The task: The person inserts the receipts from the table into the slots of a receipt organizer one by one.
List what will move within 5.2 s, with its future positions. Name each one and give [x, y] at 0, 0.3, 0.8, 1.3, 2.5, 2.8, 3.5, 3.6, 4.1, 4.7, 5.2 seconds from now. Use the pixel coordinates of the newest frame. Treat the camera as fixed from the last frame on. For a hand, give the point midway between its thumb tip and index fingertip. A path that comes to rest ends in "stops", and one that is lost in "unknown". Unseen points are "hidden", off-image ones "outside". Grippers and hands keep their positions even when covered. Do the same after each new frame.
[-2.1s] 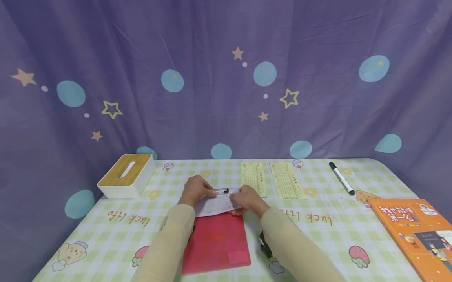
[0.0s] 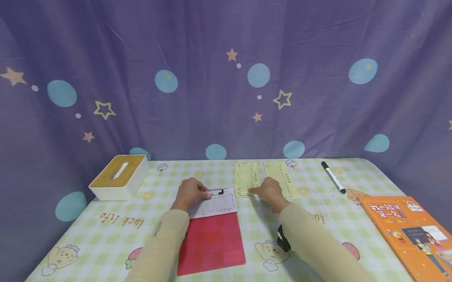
yellow paper receipt: [247, 179] [247, 179] [248, 178] [247, 178] [245, 177] [248, 174] [243, 195] [239, 202] [217, 215] [212, 213] [210, 216]
right hand: [250, 192] [246, 194] [246, 194] [249, 189] [253, 189] [258, 180] [260, 188] [256, 192] [232, 205] [223, 205] [224, 204]

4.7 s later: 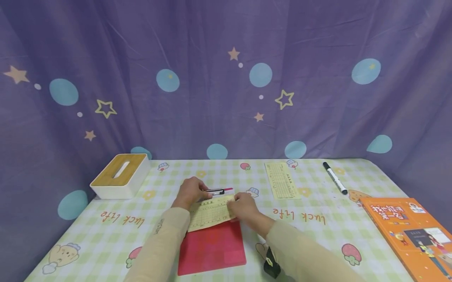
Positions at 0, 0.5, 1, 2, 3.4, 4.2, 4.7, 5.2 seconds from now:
yellow paper receipt: [213, 213] [211, 216] [209, 217] [210, 207] [211, 204] [213, 205] stops
right hand: [224, 205] [224, 204] [222, 207] [220, 201] [219, 200] [222, 201] [229, 212] [266, 202]

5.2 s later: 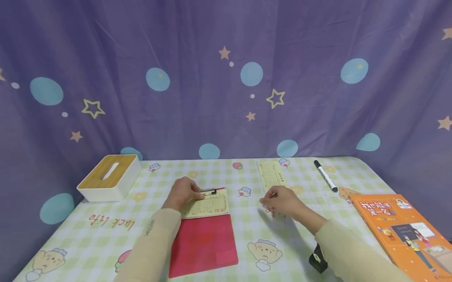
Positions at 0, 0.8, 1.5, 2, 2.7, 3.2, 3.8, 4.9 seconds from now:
yellow paper receipt: [272, 175] [272, 175] [273, 178] [272, 178] [273, 177] [272, 175] [264, 173] [230, 196]
right hand: [259, 201] [278, 192] [274, 195] [275, 195] [275, 194] [272, 192] [272, 188] [249, 197]

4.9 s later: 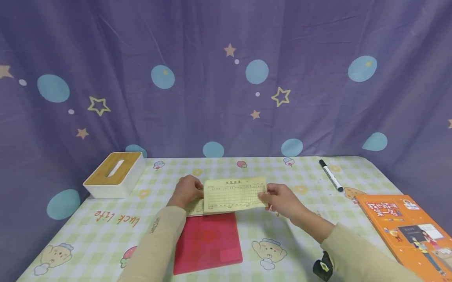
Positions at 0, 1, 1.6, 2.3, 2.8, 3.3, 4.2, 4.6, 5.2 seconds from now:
yellow paper receipt: [234, 194] [216, 213] [214, 214] [209, 211] [206, 208] [206, 205] [206, 202] stops
right hand: [253, 196] [233, 208] [233, 209] [218, 206] [218, 205] stops

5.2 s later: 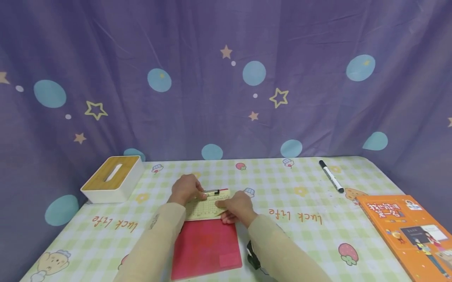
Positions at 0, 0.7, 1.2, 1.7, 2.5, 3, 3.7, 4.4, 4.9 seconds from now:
red clipboard receipt organizer: [207, 236] [208, 236] [207, 236] [207, 236] [207, 236] [206, 235] [205, 234] [205, 234] [218, 231]
yellow paper receipt: [208, 207] [208, 207] [207, 207] [204, 206] [204, 206] [204, 206] [203, 206] [204, 205] [216, 203]
left hand: [199, 196] [199, 196] [198, 198] [193, 215] [191, 235] unknown
right hand: [215, 205] [216, 205] [215, 208] [217, 212] [212, 222] [206, 234] [206, 234] unknown

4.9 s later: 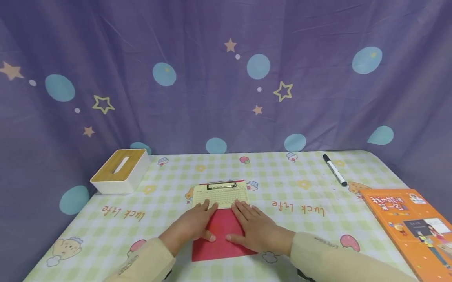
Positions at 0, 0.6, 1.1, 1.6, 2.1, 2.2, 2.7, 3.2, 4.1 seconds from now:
red clipboard receipt organizer: [222, 222] [240, 217] [249, 215] stops
yellow paper receipt: [220, 195] [238, 192] [247, 190] stops
left hand: [210, 222] [228, 218] [237, 215] [238, 215] [238, 216] [237, 215] [238, 215] [238, 215] [229, 207]
right hand: [223, 222] [241, 217] unknown

